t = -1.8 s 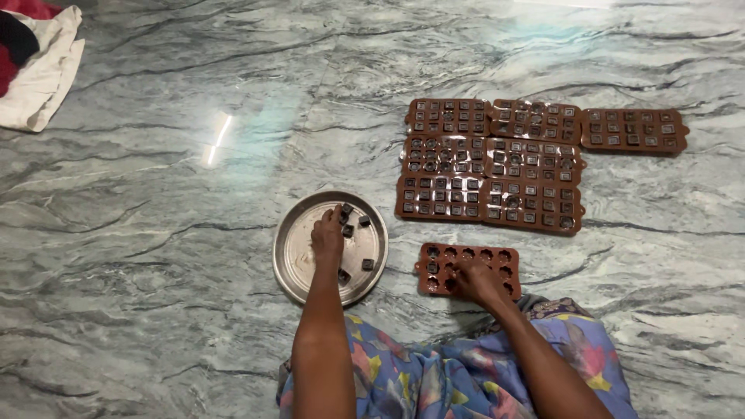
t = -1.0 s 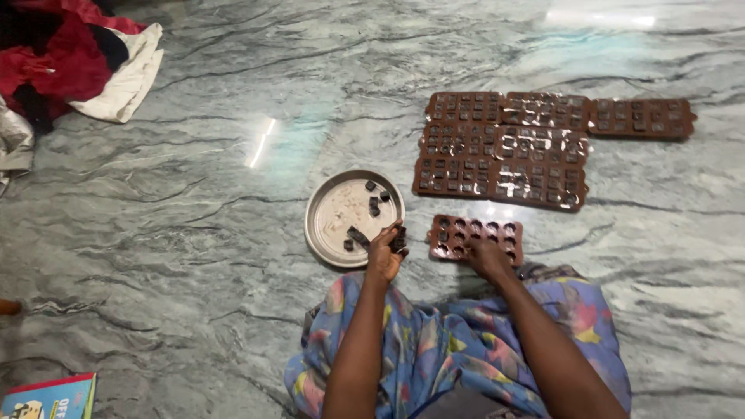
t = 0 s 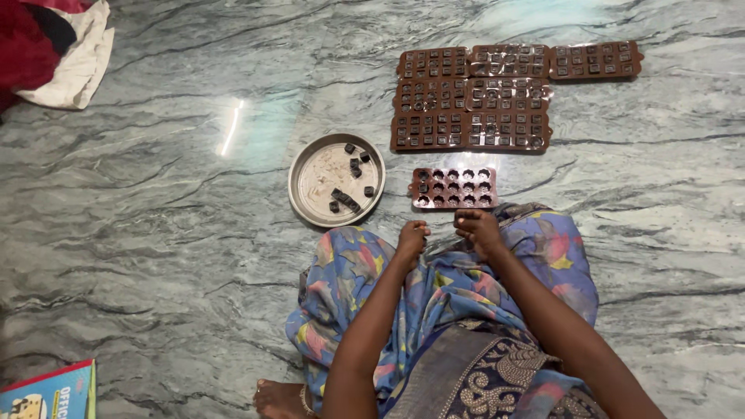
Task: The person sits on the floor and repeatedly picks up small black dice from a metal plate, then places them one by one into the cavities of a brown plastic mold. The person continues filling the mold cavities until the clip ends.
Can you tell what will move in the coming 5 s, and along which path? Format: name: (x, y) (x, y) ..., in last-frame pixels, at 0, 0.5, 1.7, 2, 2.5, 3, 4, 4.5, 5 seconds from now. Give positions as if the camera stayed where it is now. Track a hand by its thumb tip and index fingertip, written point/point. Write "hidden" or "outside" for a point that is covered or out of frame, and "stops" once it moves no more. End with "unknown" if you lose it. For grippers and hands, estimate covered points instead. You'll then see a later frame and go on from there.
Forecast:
small black cube: (461, 216) (457, 221) (439, 202) stops
left hand: (427, 229)/(427, 221) (416, 225)/(415, 217) (430, 218)/(427, 215) (424, 212)/(423, 212) (434, 205)/(436, 210) (431, 201)/(433, 207) (435, 211)/(435, 215) (432, 209)/(434, 217) (430, 208)/(433, 211)
right hand: (458, 217)/(455, 211) (457, 216)/(456, 218) (439, 209)/(439, 197) (441, 207)/(438, 198) (437, 206)/(435, 198) (435, 205)/(431, 195) (437, 209)/(430, 198) (444, 204)/(434, 197) (440, 215)/(434, 206)

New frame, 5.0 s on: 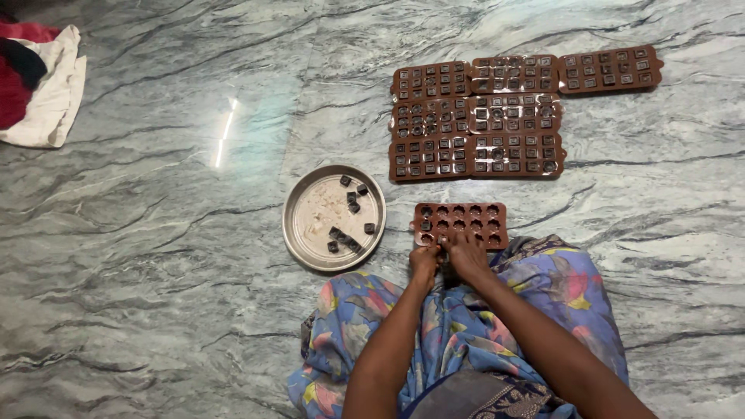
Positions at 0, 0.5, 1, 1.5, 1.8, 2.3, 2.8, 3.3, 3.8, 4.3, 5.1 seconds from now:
left hand: (439, 244)/(442, 247) (442, 241)/(444, 248) (441, 247)/(445, 252) (441, 246)/(444, 251) (441, 245)/(444, 252) (417, 251)/(406, 242) (421, 247)/(412, 243) (420, 248)/(421, 240) (422, 249)/(420, 239) (421, 246)/(420, 237) (424, 239)/(420, 233)
right hand: (450, 251)/(442, 240) (448, 245)/(446, 239) (448, 245)/(444, 238) (450, 255)/(445, 249) (451, 254)/(446, 246) (465, 244)/(468, 236) (477, 253)/(471, 244) (469, 267)/(462, 259) (464, 275)/(457, 267) stops

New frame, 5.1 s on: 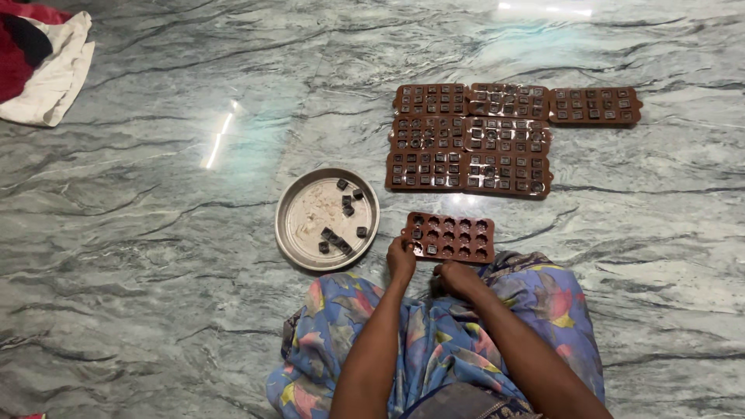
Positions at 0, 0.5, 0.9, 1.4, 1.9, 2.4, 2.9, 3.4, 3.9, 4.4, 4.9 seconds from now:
left hand: (411, 241)/(407, 236) (413, 247)/(411, 239) (415, 247)/(412, 238) (413, 244)/(411, 236) (416, 242)/(403, 243) (413, 240)/(406, 243) (410, 244)/(406, 248) (412, 247)/(406, 250) (418, 258)/(412, 255) (412, 258)/(413, 256) (412, 244)/(413, 253)
right hand: (443, 282)/(436, 273) (440, 280)/(432, 273) (441, 280)/(433, 271) (440, 281)/(436, 274) (443, 280)/(437, 273) (443, 283)/(436, 276) (443, 281)/(435, 275) (443, 284)/(434, 276) (431, 262)/(424, 243) (427, 264)/(420, 251) (424, 260)/(418, 254)

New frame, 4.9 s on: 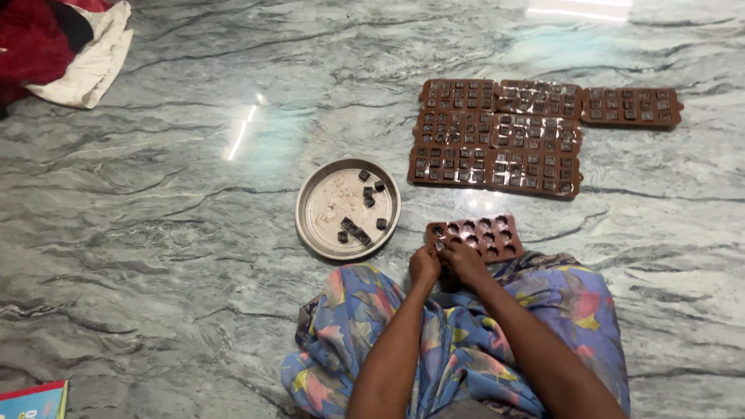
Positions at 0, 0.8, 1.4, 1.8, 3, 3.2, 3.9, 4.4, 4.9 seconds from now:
left hand: (432, 243)/(433, 252) (434, 253)/(434, 253) (432, 254)/(427, 255) (435, 257)/(433, 258) (431, 243)/(426, 244) (432, 241)/(428, 242) (434, 243)/(426, 243) (432, 241)/(416, 224) (445, 235)/(438, 214)
right hand: (444, 260)/(438, 253) (446, 260)/(441, 253) (441, 260)/(439, 249) (442, 262)/(443, 243) (508, 218)/(514, 216) (511, 214)/(518, 210) (510, 217)/(519, 210) (510, 226)/(519, 211) (469, 273)/(458, 250)

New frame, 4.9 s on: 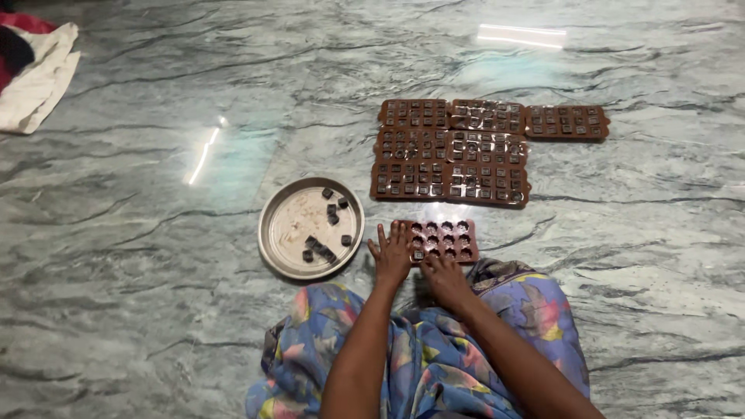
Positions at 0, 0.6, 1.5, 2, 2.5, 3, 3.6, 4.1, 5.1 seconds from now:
small black cube: (346, 240) (346, 240) (346, 240) (346, 240) (346, 240) (346, 240) (346, 235) (366, 240) (412, 249)
bunch of small black cubes: (328, 255) (328, 255) (328, 255) (328, 255) hidden hidden hidden hidden (406, 253)
left hand: (410, 244)/(401, 224) (411, 253)/(404, 235) (410, 274)/(414, 254) (405, 276)/(405, 265) (342, 251)/(339, 243) (331, 243)/(322, 236) (348, 241)/(348, 237) (348, 241)/(339, 237) (421, 259)/(418, 249)
right hand: (434, 278)/(422, 257) (422, 283)/(418, 266) (432, 277)/(426, 261) (437, 288)/(428, 273) (436, 289)/(429, 279) (425, 284)/(417, 272) (419, 278)/(413, 272) (424, 276)/(418, 271) (421, 260)/(420, 240)

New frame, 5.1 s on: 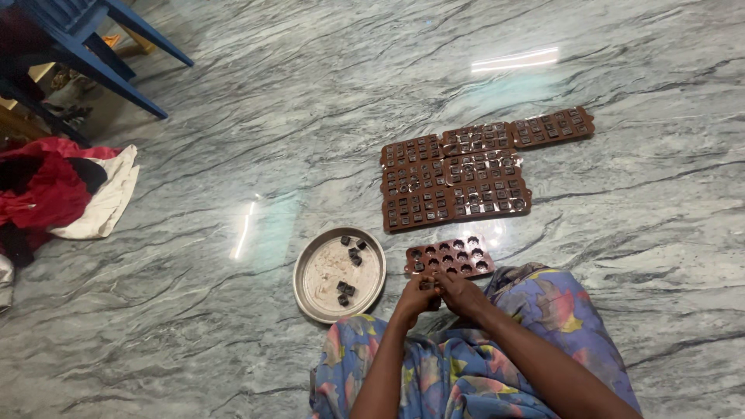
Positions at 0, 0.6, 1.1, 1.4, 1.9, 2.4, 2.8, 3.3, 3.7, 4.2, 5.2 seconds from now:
small black cube: (427, 283) (422, 290) (430, 284) (430, 284) (431, 286) (428, 288) (426, 287) (429, 287) (434, 289) (443, 282) (451, 287)
bunch of small black cubes: (425, 287) (427, 309) (431, 307) (429, 307) (425, 303) hidden hidden hidden hidden hidden hidden
left hand: (439, 291)/(435, 283) (424, 297)/(427, 287) (431, 287)/(435, 283) (432, 288)/(435, 283) (430, 285)/(433, 295) (430, 289)/(434, 297) (427, 287)/(430, 283) (431, 289)/(429, 288) (432, 292)/(427, 294) (424, 291)/(426, 295) (439, 327)/(437, 328)
right hand: (439, 292)/(435, 274) (429, 297)/(421, 285) (435, 285)/(432, 276) (433, 288)/(426, 276) (429, 285)/(429, 280) (431, 287)/(429, 286) (429, 289)/(429, 287) (430, 288)/(429, 287) (437, 287)/(431, 285) (446, 284)/(442, 277) (453, 293)/(453, 278)

